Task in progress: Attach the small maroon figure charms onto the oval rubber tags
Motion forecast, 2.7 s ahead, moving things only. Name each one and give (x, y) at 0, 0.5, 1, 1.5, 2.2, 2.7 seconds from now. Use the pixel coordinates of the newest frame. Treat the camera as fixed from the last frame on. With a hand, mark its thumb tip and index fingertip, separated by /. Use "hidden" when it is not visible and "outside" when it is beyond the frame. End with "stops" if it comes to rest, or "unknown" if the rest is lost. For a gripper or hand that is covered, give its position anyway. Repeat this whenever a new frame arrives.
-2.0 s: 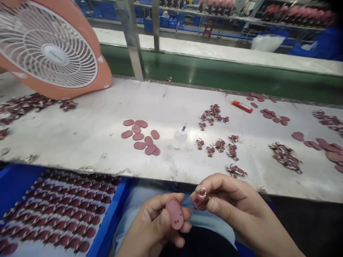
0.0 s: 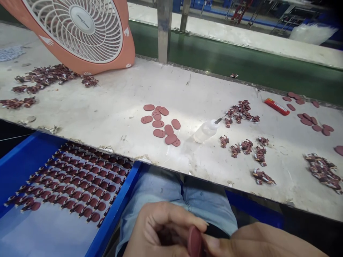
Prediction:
maroon oval rubber tag: hidden (190, 221) (193, 214) (186, 199) (183, 198) (174, 199)
small maroon figure charm: hidden hidden hidden (194, 210) (189, 200) (181, 201)

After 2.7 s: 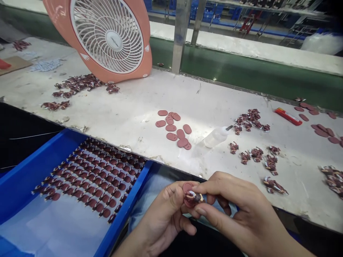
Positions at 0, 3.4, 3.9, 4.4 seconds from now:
maroon oval rubber tag: (189, 195) (29, 200) (36, 198) hidden
small maroon figure charm: (195, 197) (35, 195) (40, 194) hidden
left hand: (182, 188)/(200, 189) (37, 198)/(29, 200) (42, 193)/(35, 196) (118, 158)/(115, 151)

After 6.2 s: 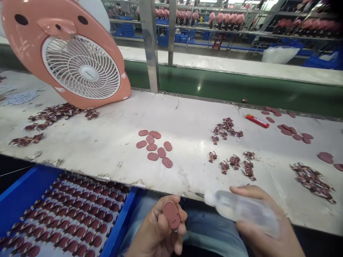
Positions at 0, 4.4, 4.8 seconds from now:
clear glue bottle with needle tip: (244, 210) (131, 168) (131, 168)
small bunch of maroon figure charms: hidden (251, 189) (269, 172)
right hand: (237, 213)/(234, 194) (256, 188)/(271, 214) (266, 171)/(269, 175)

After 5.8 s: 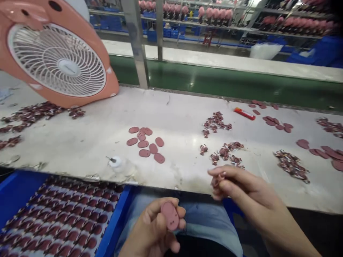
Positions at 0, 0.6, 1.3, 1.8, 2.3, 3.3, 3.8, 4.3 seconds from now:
maroon oval rubber tag: (170, 216) (166, 226) (165, 223) (164, 217) (163, 215) (159, 213) hidden hidden
small maroon figure charm: (218, 181) (175, 223) (171, 224) (168, 223) (168, 224) (164, 223) hidden hidden
small maroon figure charm: hidden hidden hidden hidden (141, 81) (141, 81) (175, 87) (185, 88)
left hand: (168, 210)/(176, 201) (161, 225)/(173, 227) (162, 217)/(174, 222) (158, 217)/(171, 229) (159, 217)/(173, 212) (155, 215)/(170, 222) unknown
right hand: (222, 180)/(212, 177) (178, 232)/(170, 228) (177, 229)/(168, 234) (172, 224)/(166, 237) (174, 227)/(169, 237) (169, 228)/(162, 234) (179, 91)/(182, 88) (186, 88)/(189, 91)

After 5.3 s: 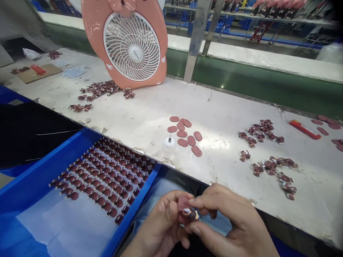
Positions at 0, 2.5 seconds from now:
left hand: (179, 201)/(189, 202) (150, 186)/(150, 182)
right hand: (195, 222)/(192, 212) (197, 157)/(198, 160)

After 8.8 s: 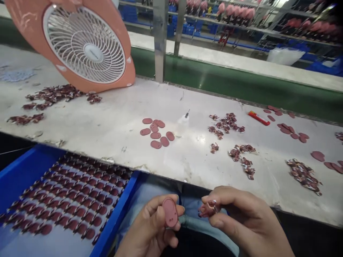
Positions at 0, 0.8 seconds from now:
small maroon figure charm: (208, 208) (172, 219)
left hand: (166, 206)/(174, 200) (163, 210)/(175, 212)
right hand: (208, 215)/(206, 204) (176, 225)/(167, 224)

